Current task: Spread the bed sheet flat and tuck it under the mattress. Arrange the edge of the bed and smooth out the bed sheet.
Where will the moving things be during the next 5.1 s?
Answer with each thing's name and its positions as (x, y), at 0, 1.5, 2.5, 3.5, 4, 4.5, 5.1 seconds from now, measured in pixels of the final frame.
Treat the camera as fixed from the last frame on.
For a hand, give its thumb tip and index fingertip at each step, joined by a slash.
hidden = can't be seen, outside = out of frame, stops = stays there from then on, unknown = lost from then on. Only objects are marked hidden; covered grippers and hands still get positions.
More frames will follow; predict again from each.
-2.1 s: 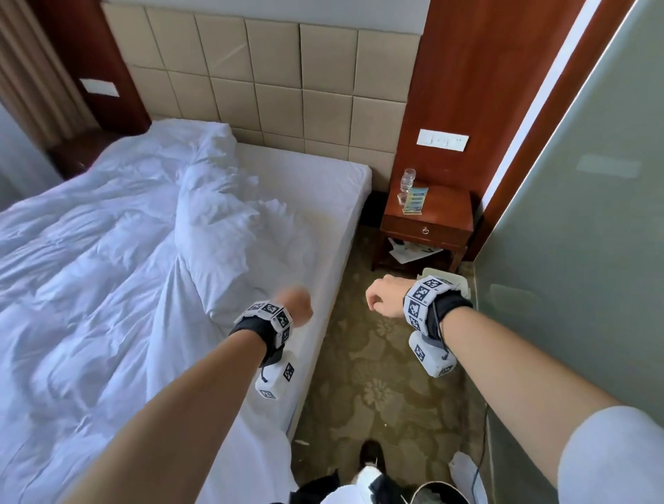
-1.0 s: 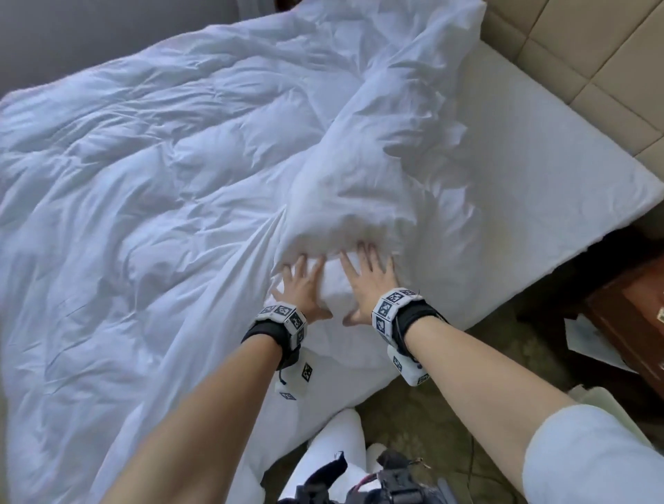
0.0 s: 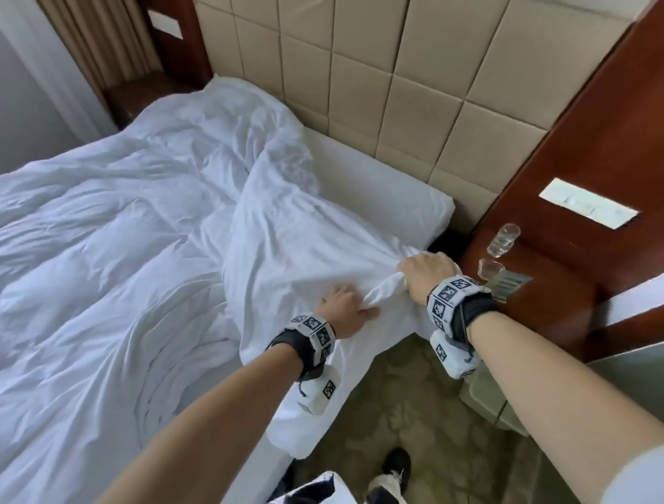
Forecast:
white duvet: (166, 270) (493, 104) (470, 134) (407, 165) (408, 156) (391, 170) (404, 159)
left hand: (376, 308)/(359, 311) (595, 168)/(587, 173) (515, 134)/(509, 129) (452, 208)/(466, 193) (436, 195)/(441, 182) (429, 197)/(427, 192) (443, 200)/(446, 177)
right hand: (413, 272)/(402, 273) (603, 135)/(589, 144) (544, 144)/(536, 148) (451, 203)/(460, 209) (465, 211)/(476, 190) (453, 212)/(456, 211) (458, 190)/(479, 191)

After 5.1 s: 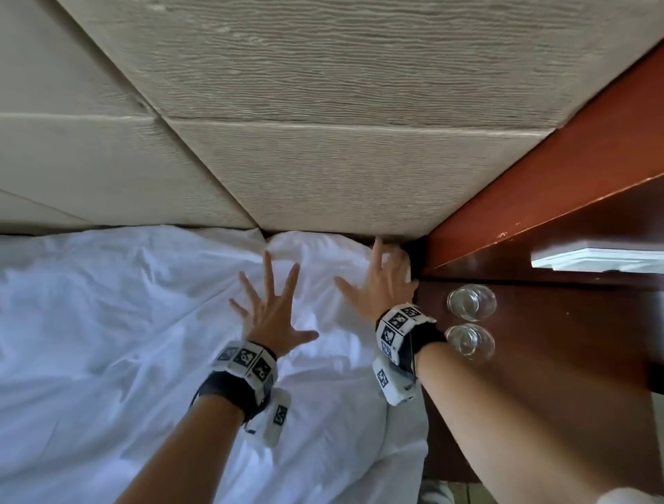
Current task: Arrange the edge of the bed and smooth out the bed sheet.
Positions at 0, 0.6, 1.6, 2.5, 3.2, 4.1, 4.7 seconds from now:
white duvet: (156, 343) (184, 347) outside outside outside outside outside
left hand: (319, 333)/(297, 263) (324, 360)/(297, 294) outside outside outside outside outside
right hand: (338, 279)/(381, 242) (322, 311)/(356, 262) outside outside outside outside outside

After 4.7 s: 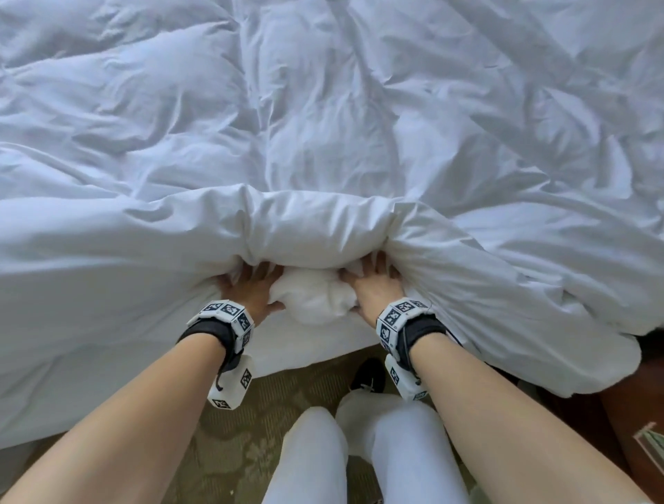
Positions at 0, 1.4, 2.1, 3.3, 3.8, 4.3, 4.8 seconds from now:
white duvet: (301, 135) (243, 138) (243, 138) outside outside outside outside
left hand: (284, 302)/(280, 263) outside/(322, 498) outside outside outside outside outside
right hand: (349, 305)/(344, 268) outside/(451, 484) outside outside outside outside outside

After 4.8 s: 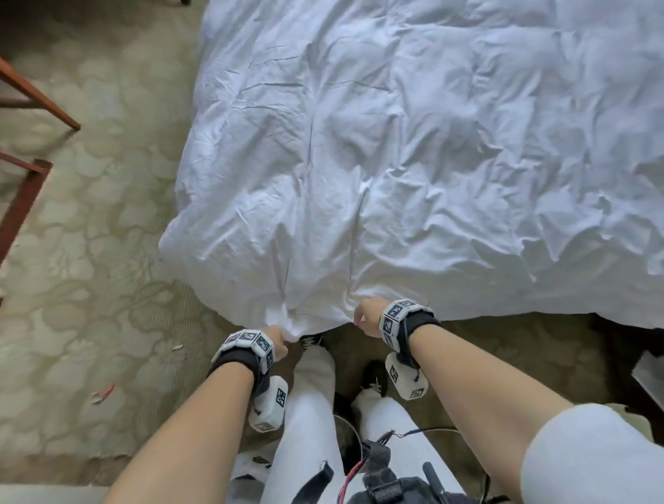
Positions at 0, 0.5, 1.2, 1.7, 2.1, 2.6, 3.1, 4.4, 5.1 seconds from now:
white duvet: (415, 146) (392, 52) stops
left hand: (283, 348)/(280, 347) (292, 293)/(293, 295) (498, 233)/(484, 241) outside/(646, 250) outside outside outside/(658, 225) outside (506, 221)/(503, 232)
right hand: (364, 321)/(361, 320) (414, 293)/(402, 297) outside/(638, 315) outside outside outside outside outside (615, 163)/(606, 173)

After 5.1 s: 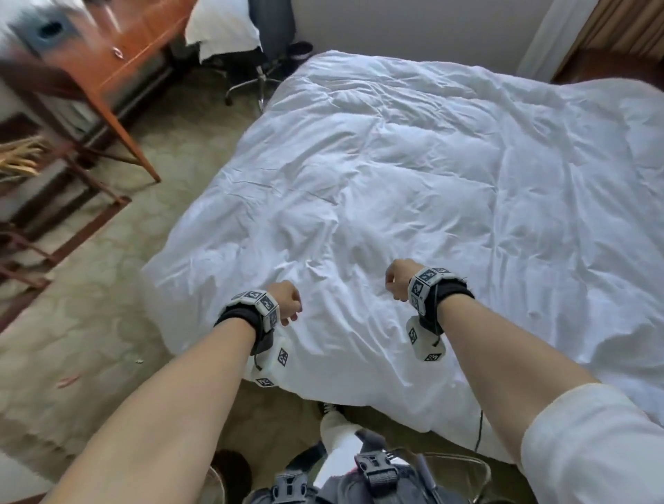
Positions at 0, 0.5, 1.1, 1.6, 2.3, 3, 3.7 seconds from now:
white duvet: (436, 208) (436, 208) (436, 208) (436, 208) (436, 208) (228, 205) (161, 159)
left hand: (296, 305)/(298, 314) (133, 265)/(139, 271) (64, 207)/(69, 215) (69, 165)/(71, 174) (120, 181)/(135, 182) (148, 267)/(173, 265) (93, 206)/(92, 202)
right hand: (395, 287)/(394, 293) (234, 221)/(235, 224) (155, 195)/(156, 203) (145, 177)/(146, 184) (126, 220)/(134, 224) (151, 280)/(170, 277) (81, 225)/(87, 229)

